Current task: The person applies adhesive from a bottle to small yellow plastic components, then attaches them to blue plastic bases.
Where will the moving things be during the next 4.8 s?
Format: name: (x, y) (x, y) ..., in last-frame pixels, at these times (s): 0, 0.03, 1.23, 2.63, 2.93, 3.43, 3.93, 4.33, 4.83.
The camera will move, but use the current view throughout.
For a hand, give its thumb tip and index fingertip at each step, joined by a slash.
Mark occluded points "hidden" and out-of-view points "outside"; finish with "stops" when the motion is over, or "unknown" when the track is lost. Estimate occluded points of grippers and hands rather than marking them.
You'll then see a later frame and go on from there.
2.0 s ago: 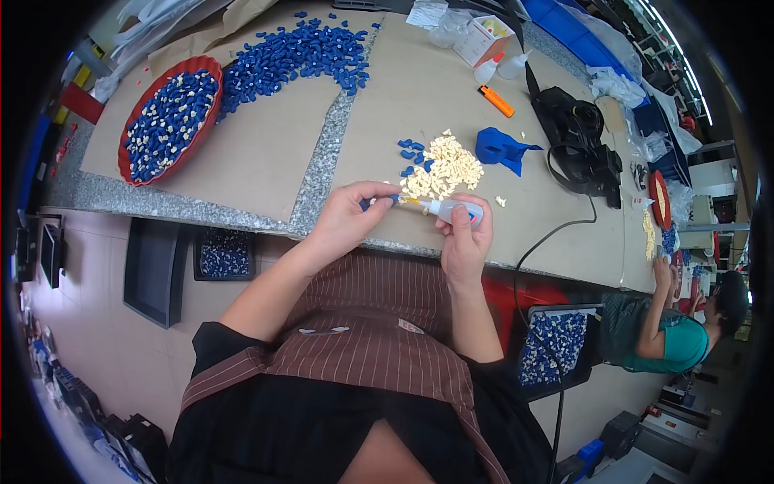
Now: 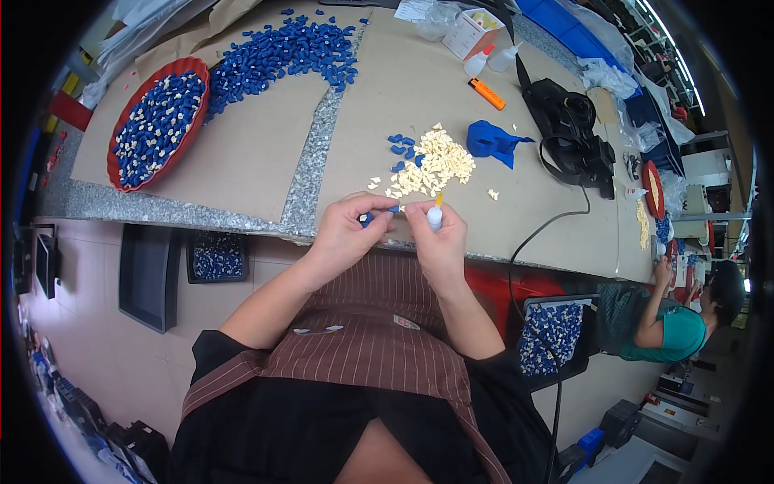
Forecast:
white glue bottle with yellow nozzle: (435, 215) (434, 215) (435, 215) (444, 223) (440, 221) (441, 215) (451, 202) (447, 208) (445, 207)
left hand: (391, 218)/(399, 206) (391, 219)/(399, 206) (391, 217)/(394, 210) (415, 167)/(420, 162) (389, 160)/(398, 151) (359, 181)/(375, 176) (386, 203)/(389, 191) stops
right hand: (411, 208)/(410, 211) (411, 208)/(409, 212) (411, 213)/(409, 215) (440, 209)/(428, 203) (446, 207)/(433, 194) (451, 211)/(440, 189) (457, 201)/(460, 189) (452, 208)/(455, 198) (449, 207)/(452, 199)

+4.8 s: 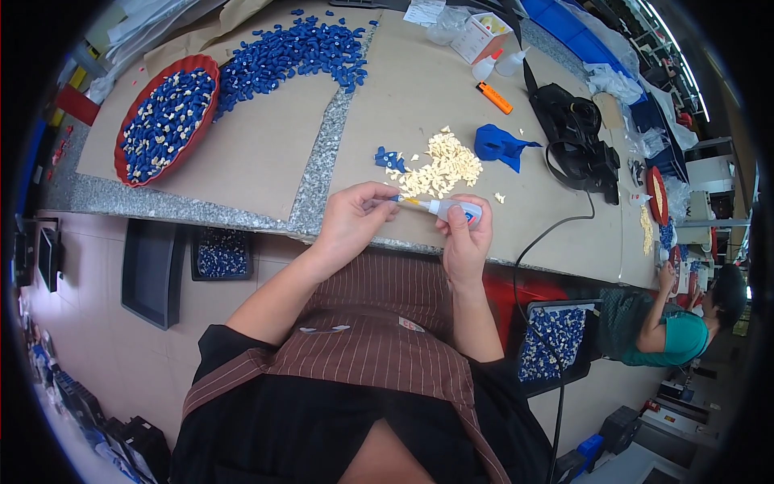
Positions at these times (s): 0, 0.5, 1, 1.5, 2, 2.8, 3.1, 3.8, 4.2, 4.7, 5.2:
white glue bottle with yellow nozzle: (452, 209) (479, 201) (473, 202) (459, 204) (448, 208) (449, 209) (444, 214) (454, 216) (459, 209) (453, 205) (450, 211)
small blue plastic base: (394, 197) (396, 201) (420, 187) (409, 203) (410, 207) (409, 207) (410, 212) (368, 177) (365, 189) (362, 201) (362, 202)
small yellow plastic piece: hidden hidden hidden hidden (417, 206) (416, 207) (416, 213) (371, 173) hidden hidden hidden
left hand: (392, 206)/(397, 195) (395, 209)/(398, 199) (422, 193)/(423, 182) (405, 211)/(409, 199) (404, 214)/(410, 204) (403, 214)/(409, 204) (403, 217)/(406, 212) (370, 167)/(382, 163) (376, 159)/(390, 152) (394, 202)/(395, 192) unknown
right hand: (456, 209)/(459, 202) (474, 205)/(482, 195) (457, 201)/(460, 201) (435, 204)/(435, 203) (427, 209)/(424, 208) (424, 209)/(423, 210) (422, 214)/(422, 217) (457, 205)/(445, 201) (469, 203)/(457, 186) (460, 203)/(456, 195) (455, 209)/(455, 199)

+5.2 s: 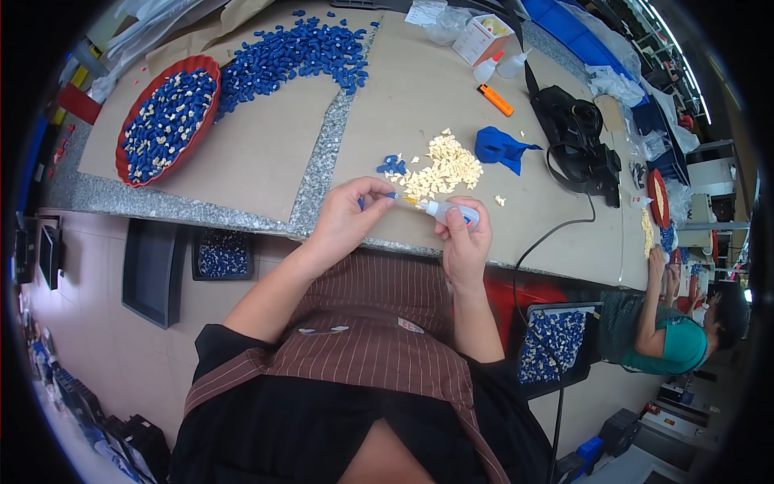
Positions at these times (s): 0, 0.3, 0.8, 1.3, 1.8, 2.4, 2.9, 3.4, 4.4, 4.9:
white glue bottle with yellow nozzle: (450, 213) (448, 213) (472, 201) (450, 200) (447, 203) (437, 212) (433, 211) (428, 218) (449, 207) (454, 211)
small blue plastic base: (391, 195) (390, 196) (392, 196) (394, 206) (397, 207) (400, 213) (399, 211) (400, 220) (378, 211) (367, 206)
small blue plastic base: hidden hidden hidden hidden hidden hidden hidden hidden (384, 173) (391, 198)
small yellow plastic piece: hidden hidden hidden hidden (418, 208) (407, 215) (404, 212) (403, 219) hidden hidden
right hand: (455, 211)/(455, 202) (452, 211)/(452, 201) (470, 203)/(472, 195) (441, 208)/(444, 195) (427, 208)/(429, 206) (416, 216)/(416, 218) (413, 214)/(413, 218) (409, 219)/(410, 226) (462, 202)/(449, 189) (463, 207)/(459, 200)

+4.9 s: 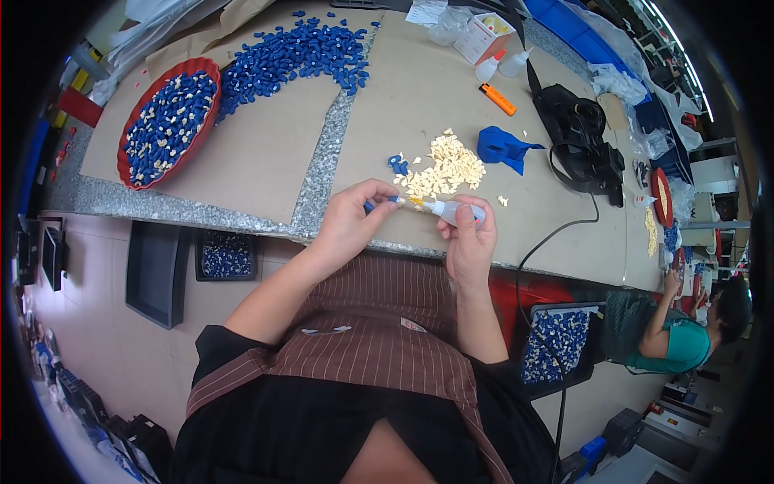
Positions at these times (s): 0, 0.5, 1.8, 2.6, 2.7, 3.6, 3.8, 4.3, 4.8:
white glue bottle with yellow nozzle: (456, 212) (453, 212) (462, 206) (449, 210) (448, 213) (429, 216) (438, 214) (432, 218) (451, 225)
small blue plastic base: (393, 198) (392, 199) (390, 201) (395, 205) (397, 206) (397, 210) (399, 208) (398, 215) (365, 178)
small yellow plastic piece: hidden hidden hidden (415, 207) (413, 207) (407, 209) (406, 209) (404, 216) (366, 169)
left hand: (396, 206)/(396, 195) (394, 208)/(394, 197) (391, 211)/(391, 199) (394, 214)/(393, 202) (395, 215)/(394, 203) (392, 217)/(393, 208) (393, 216)/(395, 205) (393, 220)/(396, 213) (368, 184)/(376, 171)
right hand: (466, 208)/(461, 201) (463, 208)/(458, 202) (458, 212)/(470, 192) (420, 210)/(423, 212) (419, 209)/(419, 210) (410, 207)/(408, 216) (414, 209)/(412, 212) (410, 219)/(410, 223) (438, 211)/(430, 208)

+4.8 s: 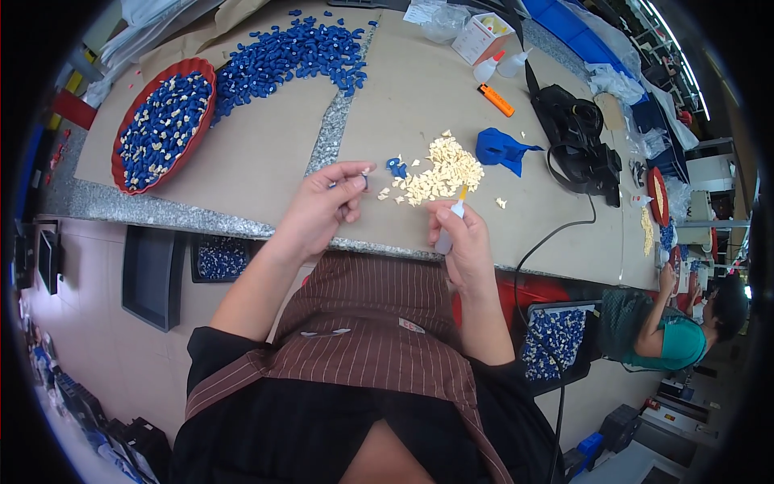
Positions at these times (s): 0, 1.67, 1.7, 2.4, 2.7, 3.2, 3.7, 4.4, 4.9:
white glue bottle with yellow nozzle: (450, 227) (451, 213) (451, 213) (451, 216) (451, 215) (468, 204) (447, 193) (445, 221) (435, 223)
small blue plastic base: (364, 180) (367, 210) (367, 210) (368, 212) (368, 212) (367, 211) (374, 221) (376, 223) hidden
small blue plastic base: hidden (391, 199) (391, 199) (391, 200) (391, 200) (398, 200) (396, 215) stops
left hand: (367, 187)/(375, 174) (390, 208)/(393, 197) (389, 209)/(392, 197) (392, 211)/(391, 201) (392, 211)/(392, 200) (396, 212)/(396, 207) (398, 225)/(396, 217) stops
right hand: (438, 214)/(430, 211) (456, 213)/(457, 203) (456, 214)/(457, 204) (453, 216)/(457, 208) (452, 216)/(455, 208) (460, 209)/(473, 194) (433, 200)/(448, 196) (423, 214)/(421, 213) (413, 217)/(411, 221)

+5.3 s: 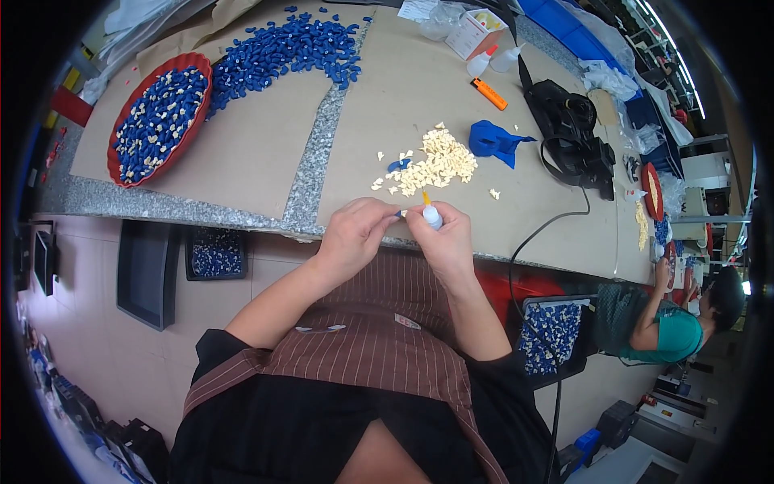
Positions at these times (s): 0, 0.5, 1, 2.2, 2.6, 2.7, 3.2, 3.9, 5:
white glue bottle with yellow nozzle: (432, 215) (429, 217) (448, 207) (443, 207) (442, 208) (445, 206) (458, 196) (443, 190) (427, 199)
small blue plastic base: (398, 214) (399, 216) hidden (357, 204) (359, 205) (359, 204) (352, 199) (348, 197) (362, 212)
small blue plastic base: hidden hidden (394, 166) (380, 192) (382, 193) (381, 193) (378, 188) (373, 185) (390, 204)
left hand: (390, 220)/(395, 211) (392, 222)/(397, 214) (380, 160)/(376, 172) (381, 202)/(379, 191) (382, 203)/(381, 190) (382, 203)/(381, 190) (380, 195)/(378, 187) (380, 196)/(377, 187) (388, 211)/(388, 201)
right hand: (412, 214)/(409, 219) (410, 215)/(409, 220) (455, 198)/(446, 191) (450, 206)/(449, 195) (447, 207)/(446, 195) unknown

